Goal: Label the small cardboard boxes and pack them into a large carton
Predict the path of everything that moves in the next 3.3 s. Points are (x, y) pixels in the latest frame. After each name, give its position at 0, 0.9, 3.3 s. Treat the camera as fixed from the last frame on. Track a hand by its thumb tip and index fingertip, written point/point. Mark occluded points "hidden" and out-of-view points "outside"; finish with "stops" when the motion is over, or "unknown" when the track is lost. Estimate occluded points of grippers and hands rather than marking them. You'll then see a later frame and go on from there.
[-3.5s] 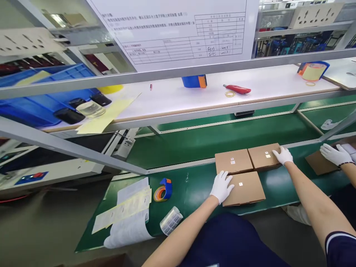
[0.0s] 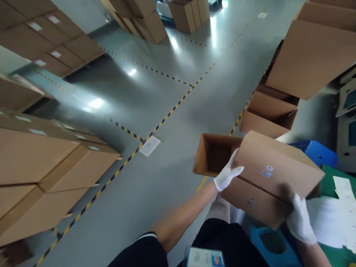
small cardboard box: (276, 165) (220, 151) hidden
small cardboard box: (256, 202) (219, 165) hidden
left hand: (244, 169)/(241, 150) (208, 150)/(206, 152) outside
right hand: (284, 184)/(286, 174) (229, 152)/(228, 153) outside

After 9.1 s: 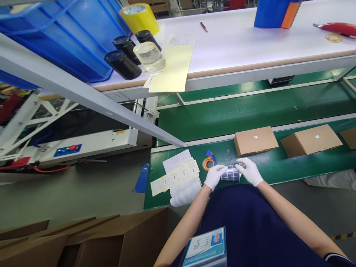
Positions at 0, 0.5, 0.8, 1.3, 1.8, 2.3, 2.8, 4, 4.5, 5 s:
small cardboard box: (311, 141) (311, 141) (311, 141) (311, 141) (311, 141) (311, 141) (311, 141) (308, 143) (286, 165) (258, 165)
sheet of silver labels: (230, 174) (230, 173) (230, 173) (229, 174) (229, 171) (228, 168) (226, 171) (226, 167) stops
left hand: (227, 168)/(227, 169) (226, 166)/(227, 168) (227, 167)/(229, 168) (228, 168)/(230, 167) (231, 168)/(230, 164) (224, 160)/(221, 157) (221, 159)/(216, 155) (225, 155)/(216, 150) (246, 164)/(241, 161) (251, 159)/(237, 151)
right hand: (237, 166)/(236, 163) (238, 165)/(234, 163) (235, 165)/(229, 156) (231, 166)/(227, 155) (231, 162)/(225, 151) (257, 141)/(255, 136) (259, 137)/(257, 131) (311, 122)/(327, 116) (297, 145)/(311, 141) (271, 150)/(282, 143)

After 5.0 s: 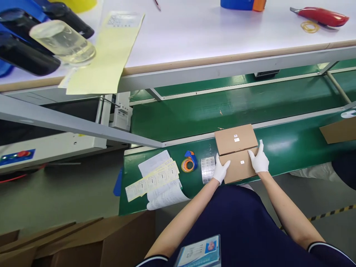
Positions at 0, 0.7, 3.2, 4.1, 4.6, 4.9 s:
small cardboard box: (236, 139) (236, 139) outside outside outside outside
small cardboard box: (240, 165) (241, 165) outside (183, 258) outside outside
left hand: (230, 161)/(217, 152) (228, 167)/(224, 157) outside outside outside outside/(184, 264)
right hand: (250, 151)/(262, 142) (247, 165)/(248, 168) outside outside outside (218, 262)/(216, 249)

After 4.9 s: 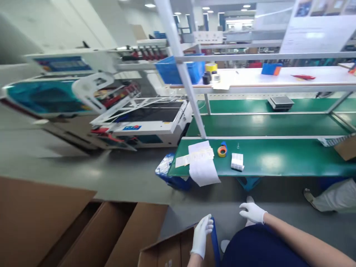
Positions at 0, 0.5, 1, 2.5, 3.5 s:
sheet of silver labels: (238, 162) (238, 162) hidden (239, 152) (239, 154)
left hand: (209, 218)/(211, 216) (237, 157)/(234, 157) unknown
right hand: (241, 213)/(239, 208) (271, 170)/(267, 171) (269, 164)/(267, 166) (239, 140)/(238, 141) (242, 142)/(243, 140)

